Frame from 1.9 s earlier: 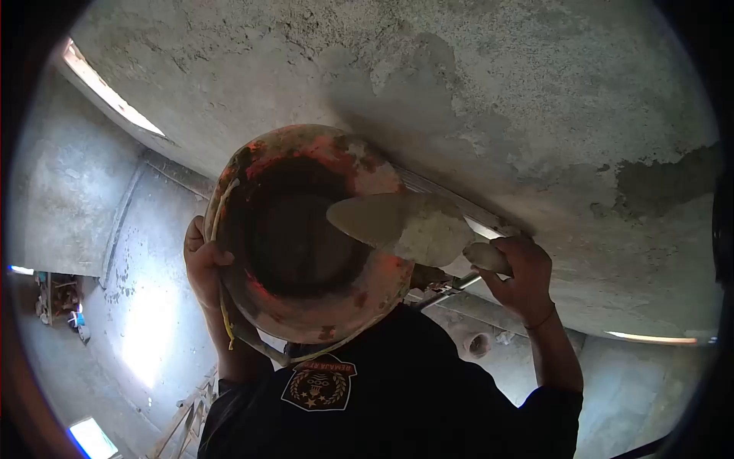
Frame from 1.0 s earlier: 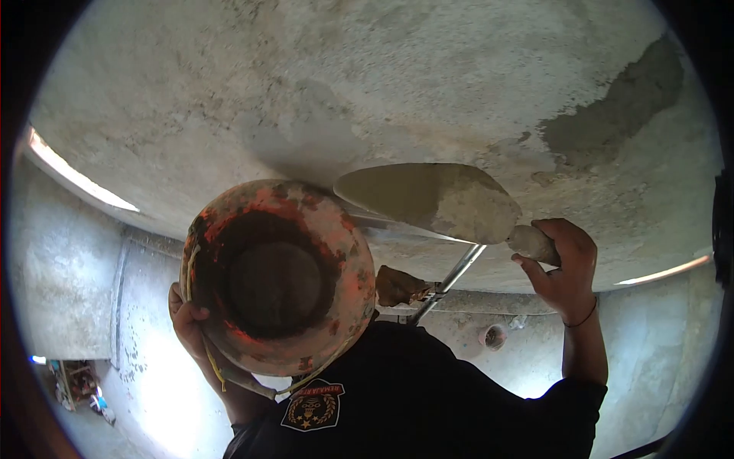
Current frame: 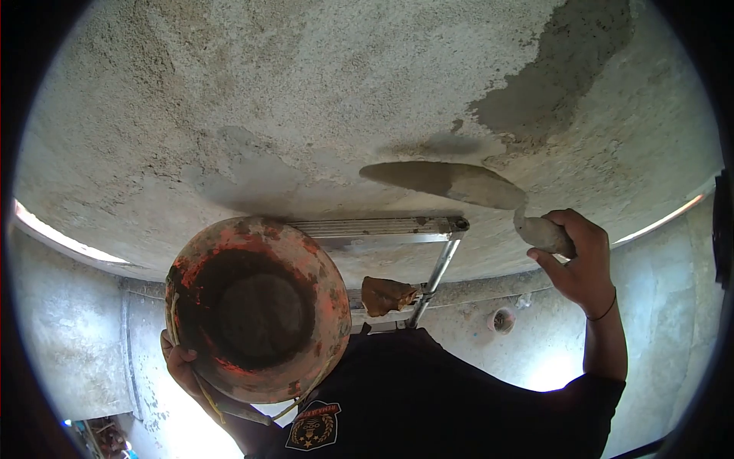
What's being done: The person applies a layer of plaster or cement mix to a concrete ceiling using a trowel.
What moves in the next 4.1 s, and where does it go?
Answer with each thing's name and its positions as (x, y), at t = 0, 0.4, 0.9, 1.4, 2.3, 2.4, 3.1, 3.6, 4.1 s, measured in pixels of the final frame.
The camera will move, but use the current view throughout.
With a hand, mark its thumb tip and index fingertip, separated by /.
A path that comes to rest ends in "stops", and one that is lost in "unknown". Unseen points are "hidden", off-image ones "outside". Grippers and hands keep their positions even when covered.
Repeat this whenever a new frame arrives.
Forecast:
pointed masonry trowel: (470, 187) (491, 170) (527, 124) (570, 144) (557, 129) (531, 161) (588, 182) (572, 169) (556, 181)
right hand: (533, 253)/(549, 222) (553, 246)/(569, 215) (589, 205)/(595, 196) (628, 228)/(631, 221) (600, 231)/(610, 209) (588, 242)/(595, 219) (623, 267)/(630, 254) (614, 263)/(618, 249) (591, 263)/(599, 249)

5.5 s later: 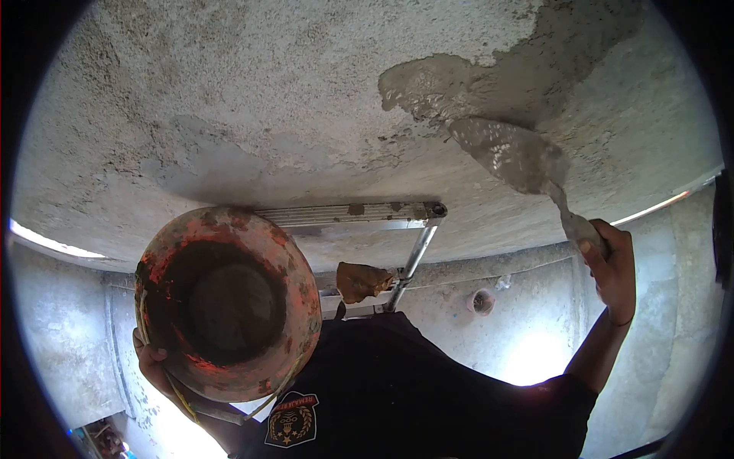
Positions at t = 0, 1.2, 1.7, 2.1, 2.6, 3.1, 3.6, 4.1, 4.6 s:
orange cement-stained bucket: (228, 304) (227, 305) (227, 305) (227, 304) (228, 304) (228, 303) (225, 303) (210, 321) (186, 345)
pointed masonry trowel: (525, 163) (497, 170) (465, 155) (427, 153) (396, 157) (388, 157) (355, 185) (263, 294) (258, 312)
left hand: (159, 355)/(151, 333) (159, 353)/(150, 332) (158, 352)/(148, 331) (157, 352)/(150, 328) (159, 354)/(150, 335) (158, 353)/(148, 333) (157, 349)/(152, 325) (166, 353)/(155, 351) (171, 375)/(159, 377)
right hand: (579, 241)/(583, 237) (530, 250)/(526, 250) (508, 260)/(513, 243) (466, 235)/(467, 230) (423, 244)/(410, 245) (424, 248)/(407, 245) (403, 265)/(399, 250) (344, 309)/(332, 284) (325, 329)/(313, 310)

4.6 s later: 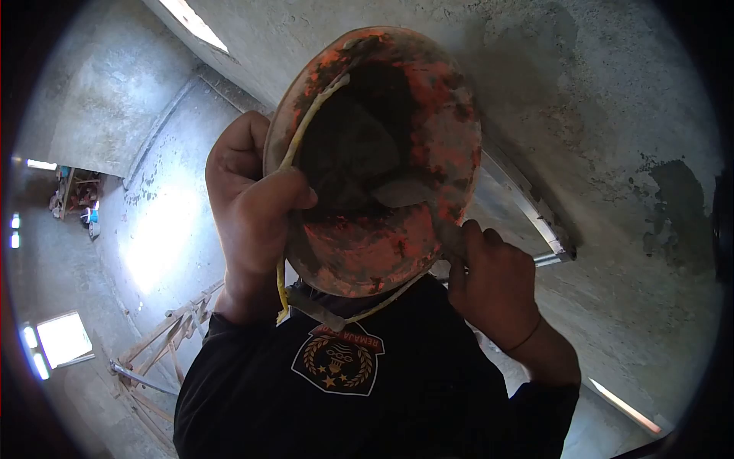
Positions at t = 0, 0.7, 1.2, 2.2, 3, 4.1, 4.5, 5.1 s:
orange cement-stained bucket: (370, 162) (386, 170) (399, 164) (395, 171) stops
pointed masonry trowel: (413, 197) (429, 176) (511, 215) (650, 255) (710, 253) (695, 250) hidden (675, 272)
left hand: (299, 176)/(276, 165) (291, 157)/(274, 142) (289, 156)/(281, 132) (276, 146)/(278, 121) (278, 142)/(282, 118) stops
right hand: (461, 265)/(470, 241) (475, 255)/(496, 228) (553, 286)/(579, 261) (641, 346)/(664, 332) unknown

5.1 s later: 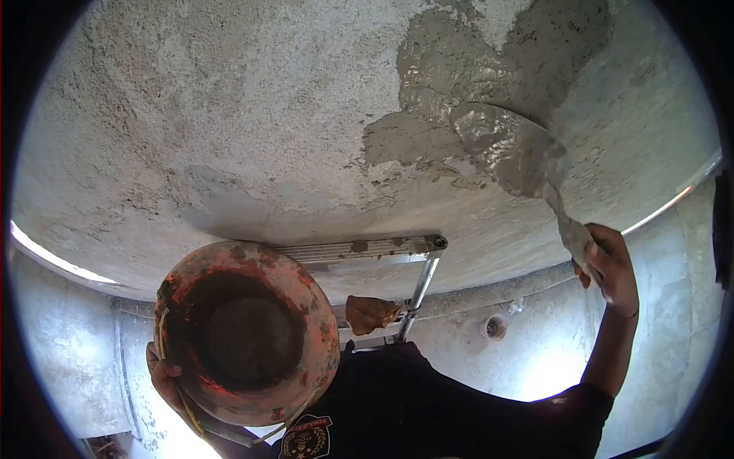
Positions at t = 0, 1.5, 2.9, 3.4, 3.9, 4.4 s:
pointed masonry trowel: (525, 161) (356, 179) (440, 164) (436, 137) (397, 165) (365, 185)
right hand: (591, 244)/(572, 246) (401, 283)/(390, 273) (441, 274)/(430, 254) (433, 267)/(428, 237) (403, 270)/(405, 249) (390, 278)/(392, 256)

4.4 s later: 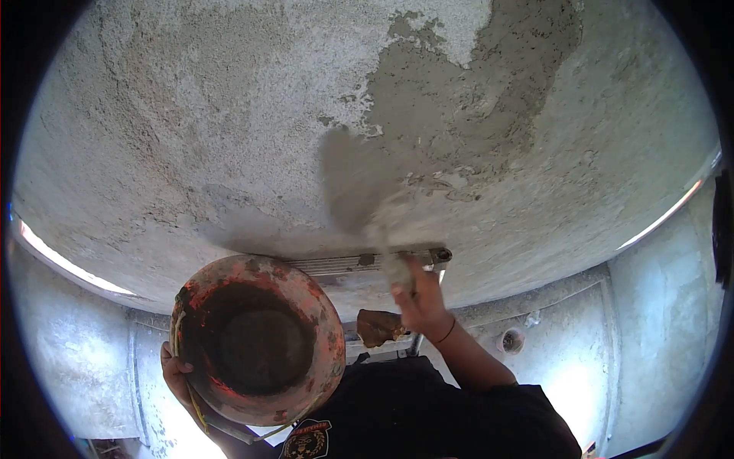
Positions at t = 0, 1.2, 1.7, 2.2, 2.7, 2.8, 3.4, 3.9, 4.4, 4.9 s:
orange cement-stained bucket: (258, 341) (259, 339) (258, 340) (259, 341) (259, 340) (259, 339) (257, 340) (238, 347) (231, 356) (219, 365)
pointed masonry trowel: (367, 201) (372, 208) (376, 210) (356, 214) (349, 199) (379, 187) (469, 146) (312, 280) (284, 346) (281, 347)
left hand: (184, 368)/(178, 352) (186, 366)/(177, 351) (180, 363)/(177, 344) (185, 364)/(179, 348) (185, 363)/(178, 347) (183, 363)/(176, 349) (182, 362)/(178, 346) (180, 361)/(172, 355) (185, 362)/(175, 364) (188, 378)/(176, 381)
right hand: (391, 288)/(395, 267) (396, 301)/(389, 286) (413, 304)/(406, 291) (402, 301)/(397, 289) (397, 293)/(400, 266) (396, 296)/(398, 271) (458, 274)/(442, 246) (361, 343)/(365, 323) (339, 350)/(316, 334) (342, 361)/(317, 343)

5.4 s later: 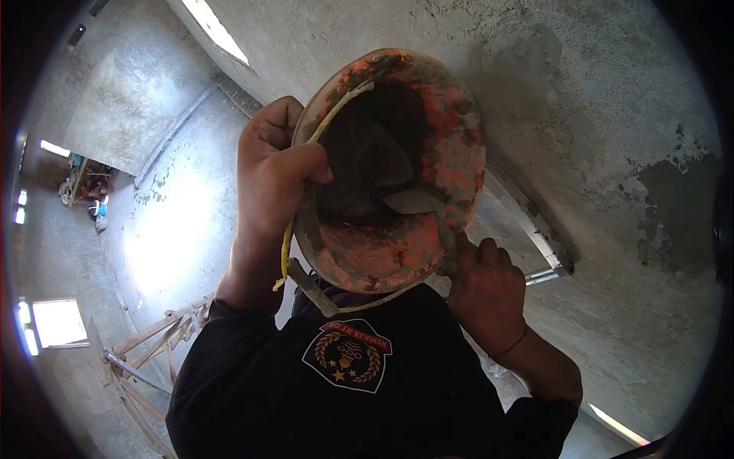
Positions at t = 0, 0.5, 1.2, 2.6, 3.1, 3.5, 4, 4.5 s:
pointed masonry trowel: (424, 203) (419, 184) (474, 193) hidden (712, 258) (688, 266) (688, 273) hidden
left hand: (318, 156)/(300, 148) (313, 141)/(297, 133) (304, 144)/(293, 130) (298, 134)/(300, 114) (299, 134)/(303, 113) (297, 135)/(295, 121) stops
right hand: (469, 274)/(466, 240) (475, 261)/(483, 225) (532, 264)/(547, 235) unknown

